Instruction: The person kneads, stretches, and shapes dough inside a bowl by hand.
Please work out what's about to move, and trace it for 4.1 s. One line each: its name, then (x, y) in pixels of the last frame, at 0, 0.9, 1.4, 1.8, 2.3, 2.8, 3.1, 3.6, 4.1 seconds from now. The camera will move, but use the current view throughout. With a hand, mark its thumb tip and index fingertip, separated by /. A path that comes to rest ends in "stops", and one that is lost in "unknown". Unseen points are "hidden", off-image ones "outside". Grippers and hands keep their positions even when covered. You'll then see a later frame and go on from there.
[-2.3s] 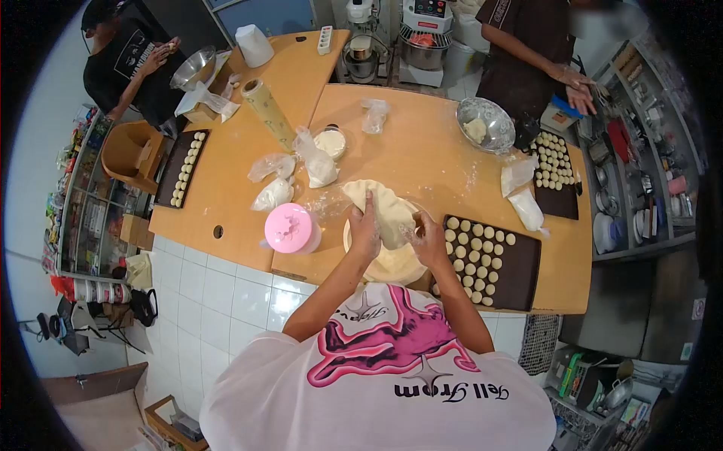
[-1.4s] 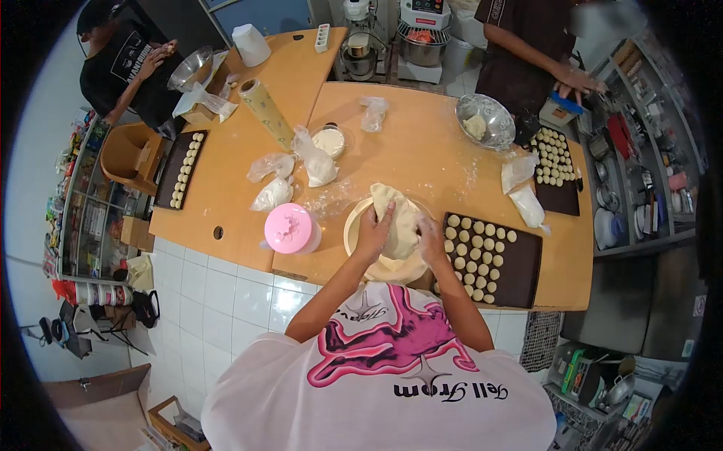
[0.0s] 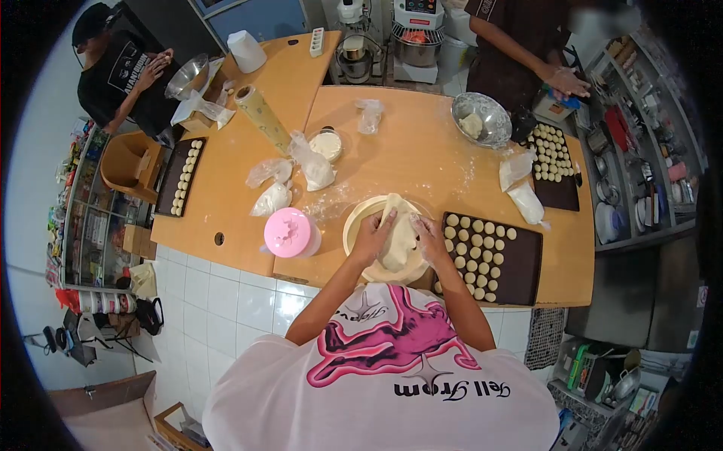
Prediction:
large piece of pale dough: (399, 233) (402, 238) (403, 241) (402, 242) (382, 210) (384, 210) (384, 210) (390, 213) (402, 226)
left hand: (395, 213)/(400, 216) (400, 219)/(404, 226) (404, 225)/(401, 234) (402, 225)/(401, 230) (362, 206)/(370, 197) (357, 204)/(366, 198) (353, 204)/(365, 197) (344, 206)/(365, 197) (403, 246)/(385, 202)
right hand: (412, 216)/(409, 229) (416, 212)/(416, 221) (418, 209)/(412, 214) (419, 209)/(409, 210) (404, 229)/(403, 220) (412, 219)/(408, 213) (415, 218)/(410, 211) (421, 215)/(415, 212) (406, 226)/(405, 225)

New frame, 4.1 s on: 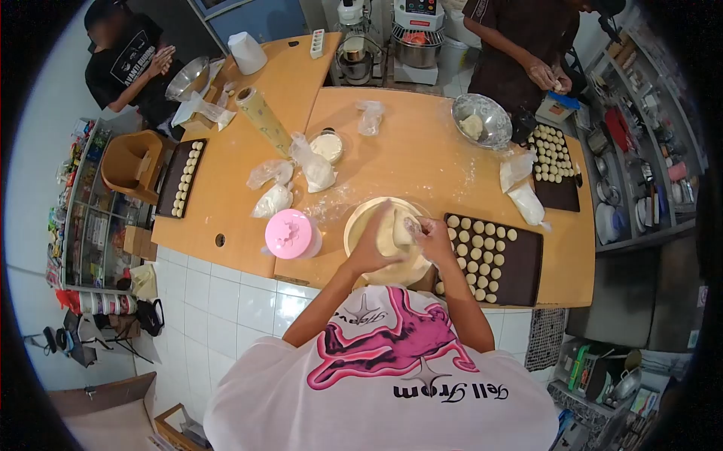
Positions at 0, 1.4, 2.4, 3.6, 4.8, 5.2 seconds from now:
large piece of pale dough: (403, 228) (393, 223) (391, 223) (382, 211) (389, 222) (396, 224)
left hand: (404, 247)/(386, 203) (369, 185)/(381, 183) (381, 171)/(384, 196) (367, 164)/(377, 173) (404, 204)/(405, 206) (401, 197)/(404, 211)
right hand: (407, 227)/(405, 226) (392, 238)/(390, 234) (386, 249)/(390, 236) (384, 244)/(379, 242) (382, 242)/(386, 226) (391, 237)/(398, 217)

